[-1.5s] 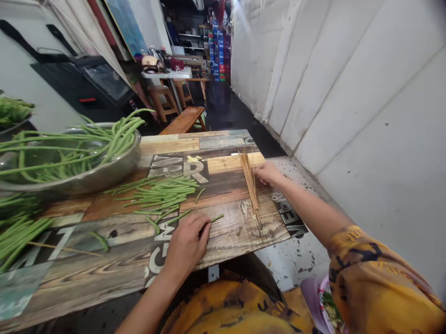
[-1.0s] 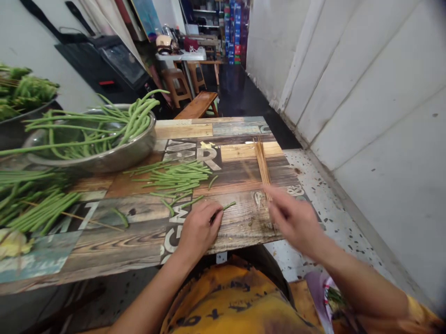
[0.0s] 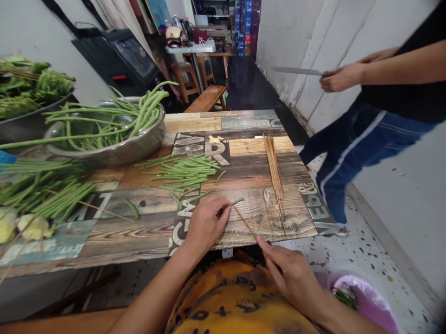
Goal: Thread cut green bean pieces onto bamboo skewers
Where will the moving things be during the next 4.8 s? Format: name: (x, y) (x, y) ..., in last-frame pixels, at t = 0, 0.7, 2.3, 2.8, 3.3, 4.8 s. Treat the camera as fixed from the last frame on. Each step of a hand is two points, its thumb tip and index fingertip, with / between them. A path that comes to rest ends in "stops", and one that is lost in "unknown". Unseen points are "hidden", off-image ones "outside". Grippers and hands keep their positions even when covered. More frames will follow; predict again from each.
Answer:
bamboo skewer: (246, 224) (246, 222) hidden hidden hidden (237, 219)
cut green bean piece: (233, 203) (235, 203) (235, 201) (235, 204) hidden (230, 214)
cut green bean piece: (199, 196) (199, 196) (199, 196) (199, 196) hidden (215, 196)
left hand: (229, 206)/(232, 207) (229, 207)/(233, 210) (233, 207)/(235, 207) (232, 209)/(235, 209) (208, 206)/(213, 205) (210, 199)/(214, 200)

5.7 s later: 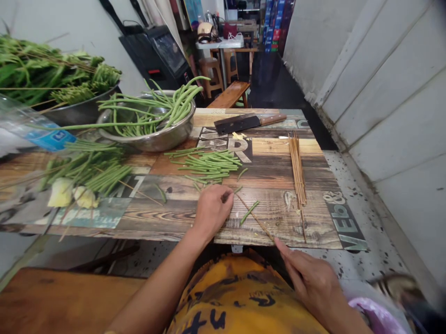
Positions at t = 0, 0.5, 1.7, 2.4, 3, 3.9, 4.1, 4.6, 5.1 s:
bamboo skewer: (256, 218) (256, 218) (255, 219) (254, 218) (249, 210) (258, 212) (259, 212) (260, 219) (259, 219)
cut green bean piece: (249, 212) (249, 213) (248, 213) (247, 212) (241, 196) (252, 205) (253, 205) (254, 212) (254, 213)
cut green bean piece: (235, 191) (235, 191) (236, 192) (236, 192) (239, 192) (250, 202) (251, 202) (253, 209) (252, 210)
cut green bean piece: (197, 187) (197, 187) (197, 187) (197, 187) (197, 187) (199, 193) (205, 193) (242, 192) (242, 191)
left hand: (231, 195)/(234, 197) (231, 194)/(234, 198) (231, 194)/(234, 198) (234, 195)/(236, 199) (237, 196)/(241, 199) (197, 189)/(203, 189) (208, 193)/(208, 195) (237, 194)/(240, 195) (237, 194)/(240, 195)
right hand: (289, 261)/(274, 239) (289, 261)/(274, 239) (288, 262)/(274, 240) (288, 260)/(273, 240) (275, 239)/(259, 222) (288, 252)/(275, 232) (288, 253)/(276, 233) (295, 262)/(279, 240) (293, 262)/(278, 241)

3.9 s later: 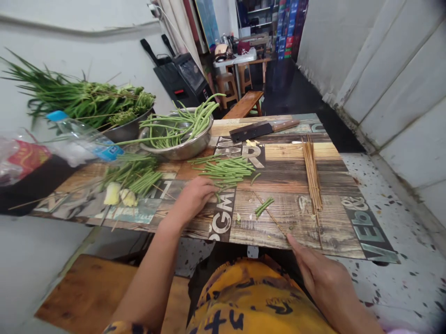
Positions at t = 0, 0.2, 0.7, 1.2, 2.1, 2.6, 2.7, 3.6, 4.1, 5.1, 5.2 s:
cut green bean piece: (265, 208) (266, 208) (267, 215) (267, 216) (266, 216) (267, 215) (266, 215) (266, 216) (265, 215) (258, 205) (257, 204)
cut green bean piece: (216, 196) (221, 196) (255, 195) stops
left hand: (214, 192)/(219, 192) (223, 196)/(224, 198) (250, 197)/(253, 198) stops
right hand: (302, 257)/(288, 236) (302, 258)/(289, 236) (309, 267)/(293, 244) (307, 268)/(291, 245) (306, 268)/(292, 245) (306, 270)/(292, 245) (306, 269)/(292, 245) (307, 270)/(290, 246) (308, 270)/(289, 246) (296, 253)/(277, 232) (291, 248)/(274, 229)

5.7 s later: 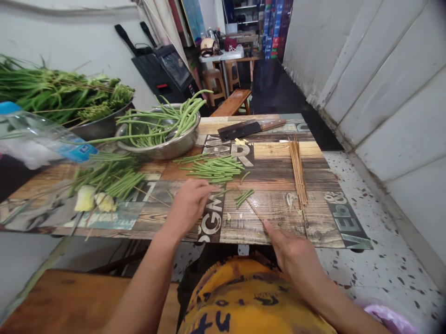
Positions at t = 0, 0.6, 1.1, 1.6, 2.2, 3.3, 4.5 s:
bamboo skewer: (253, 209) (268, 218) (266, 217) (265, 220) (265, 221) (263, 220) (258, 212)
cut green bean piece: (246, 199) (262, 211) (261, 211) (260, 214) (260, 215) (257, 214) (254, 197)
cut green bean piece: (244, 196) (260, 209) (259, 208) (259, 211) (258, 212) (256, 211) (253, 194)
cut green bean piece: (242, 194) (258, 207) (257, 206) (257, 209) (257, 210) (254, 208) (252, 192)
thin green bean piece: (217, 189) (248, 195) (248, 194) (247, 194) (247, 195) (248, 195) (252, 191)
left hand: (213, 193)/(220, 190) (245, 197)/(247, 198) (243, 197)/(245, 199) (242, 197)/(245, 199) (241, 198)/(245, 199) (242, 198)/(246, 201) (250, 200)/(253, 203)
right hand: (278, 239)/(265, 224) (298, 260)/(285, 239) (298, 260)/(285, 239) (298, 264)/(284, 242) (298, 266)/(284, 244) (295, 262)/(280, 239) (282, 244)/(266, 225)

